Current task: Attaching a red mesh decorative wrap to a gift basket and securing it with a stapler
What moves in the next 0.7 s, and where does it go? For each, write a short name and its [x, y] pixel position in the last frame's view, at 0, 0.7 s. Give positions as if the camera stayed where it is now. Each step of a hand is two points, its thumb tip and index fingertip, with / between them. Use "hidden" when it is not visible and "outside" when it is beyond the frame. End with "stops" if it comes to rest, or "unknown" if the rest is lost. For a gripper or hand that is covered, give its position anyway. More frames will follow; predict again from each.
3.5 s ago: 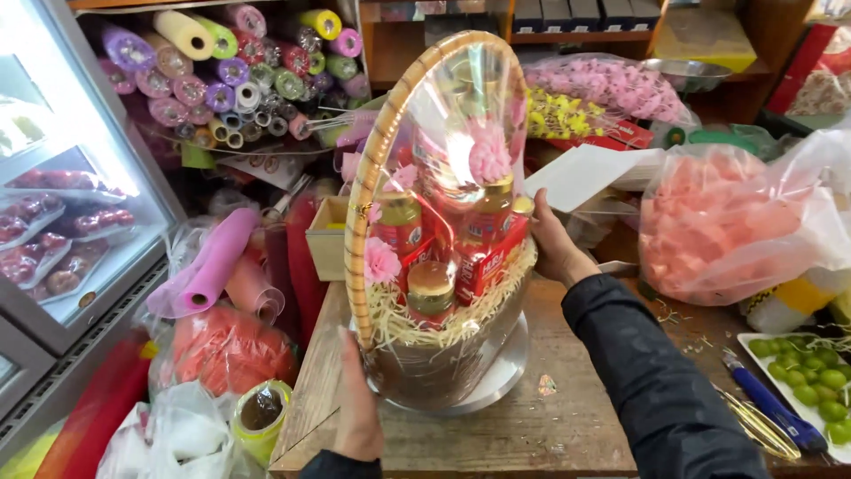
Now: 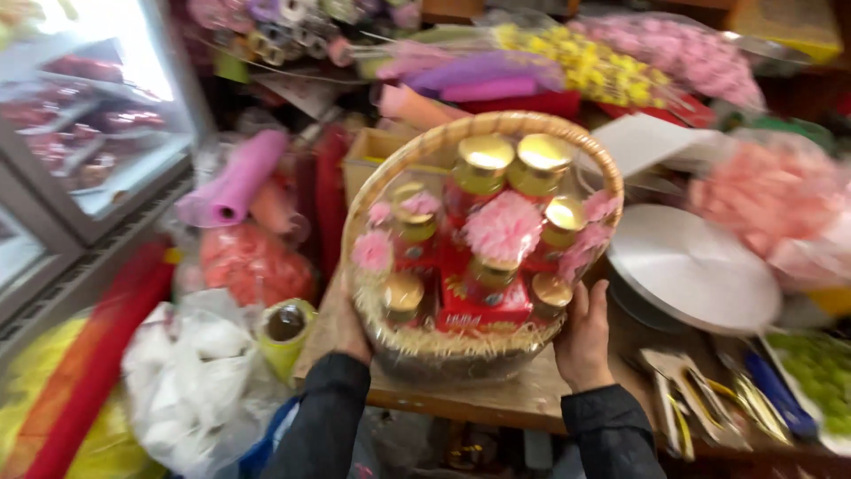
cellophane-wrapped gift basket: [476, 259] [515, 255]
left hand: [356, 250]/[387, 261] [386, 256]/[417, 261]
right hand: [604, 280]/[561, 260] [646, 303]/[621, 295]

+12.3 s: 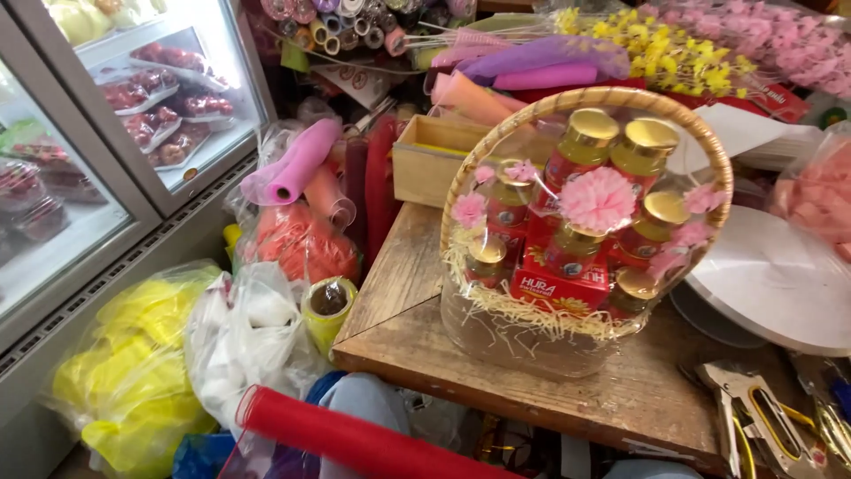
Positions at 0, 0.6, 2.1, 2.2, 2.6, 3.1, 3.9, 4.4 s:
red mesh wrap roll: hidden [412, 409] [326, 389] [303, 386] [336, 280] [274, 260] [317, 391] [273, 470]

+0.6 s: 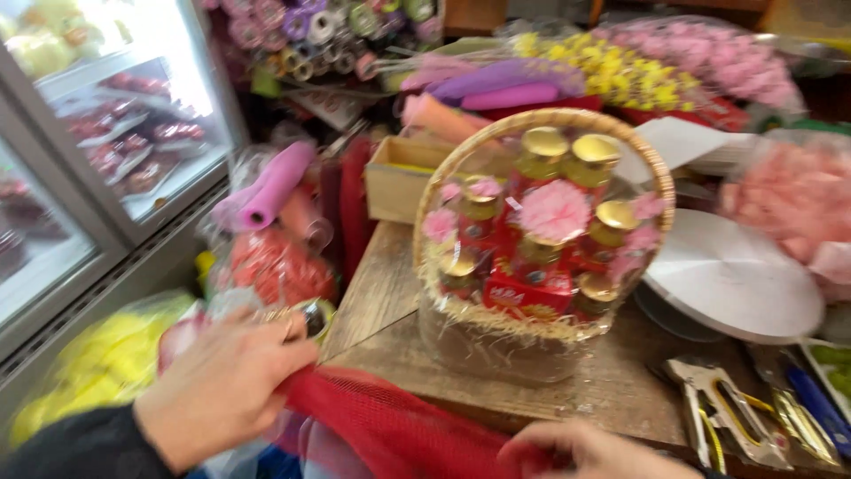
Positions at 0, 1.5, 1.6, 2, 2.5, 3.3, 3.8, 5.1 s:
red mesh wrap roll: [392, 428] [304, 414] [280, 413] [309, 305] [246, 289] [296, 418] outside outside
left hand: [267, 394]/[285, 382] [137, 356]/[155, 355] [100, 335]/[101, 343] outside unknown

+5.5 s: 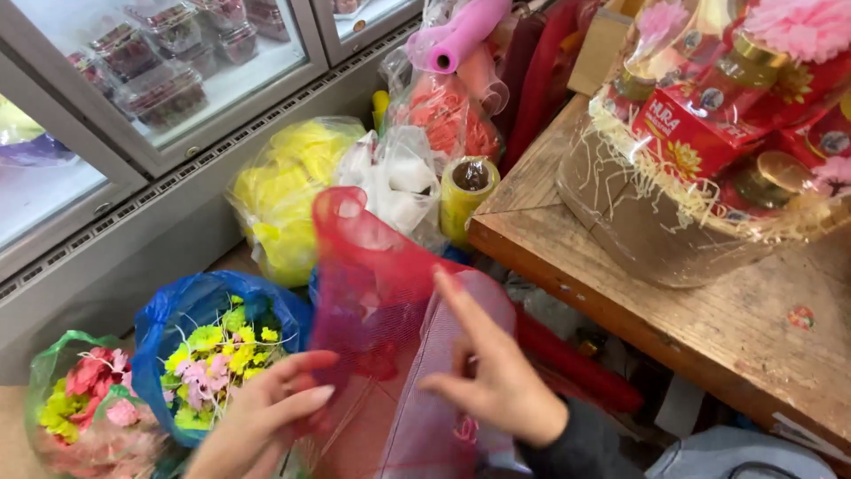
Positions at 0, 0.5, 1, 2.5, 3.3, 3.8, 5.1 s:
red mesh wrap roll: [399, 333] [429, 355] [426, 354] [421, 372] [419, 358] [411, 359] [676, 327]
left hand: [326, 395]/[336, 362] [391, 365]/[385, 363] [397, 432]/[377, 355] [416, 464]/[403, 460] [414, 409]/[409, 408] [375, 452]/[370, 392] outside
right hand: [423, 390]/[441, 277] [466, 388]/[482, 298] [449, 408]/[469, 310] [453, 470]/[468, 454] [448, 424]/[442, 405] [428, 467]/[435, 423] [707, 372]/[707, 372]

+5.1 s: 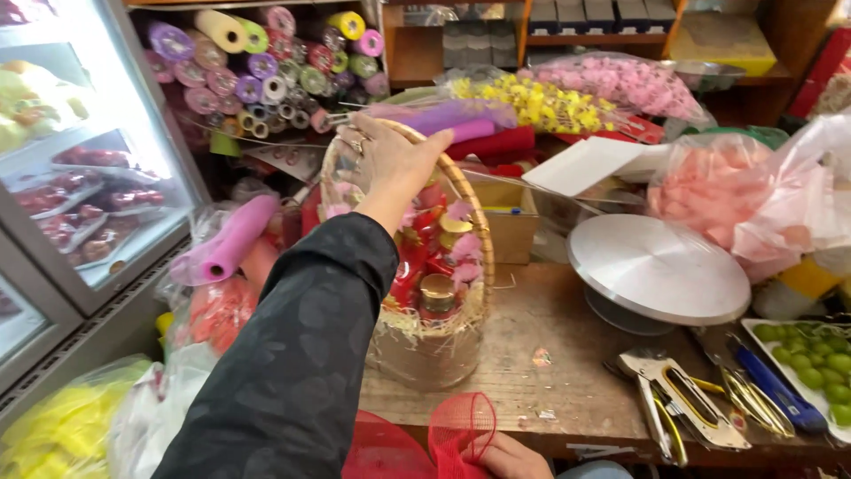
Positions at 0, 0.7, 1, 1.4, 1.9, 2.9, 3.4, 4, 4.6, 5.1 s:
cellophane-wrapped gift basket: [415, 263] [389, 280] [383, 267] stops
red mesh wrap roll: [425, 442] [358, 445] [338, 418] [336, 420] [334, 418] [337, 408] [329, 413] [331, 413] [333, 410] [331, 394]
metal staple gun: [681, 402] [681, 402] [681, 402] [681, 402] [681, 402] [672, 390] [580, 420] [483, 437] [476, 428] [470, 428]
left hand: [449, 132]/[350, 118] [403, 162]/[332, 117] [431, 428]/[420, 395] [456, 436]/[436, 390] [465, 436]/[436, 389] [465, 425]/[448, 392] [457, 422]/[454, 392] [454, 416]/[455, 401] [456, 439]/[446, 386] [452, 375]/[436, 326]
right hand: [459, 469]/[462, 467] [447, 412]/[446, 429] [447, 388]/[433, 378] [438, 377]/[439, 352] [438, 370]/[439, 347] [628, 416]/[695, 409] [571, 475]/[575, 430] outside/[488, 458] [474, 460]/[490, 458] [459, 454]/[467, 448]

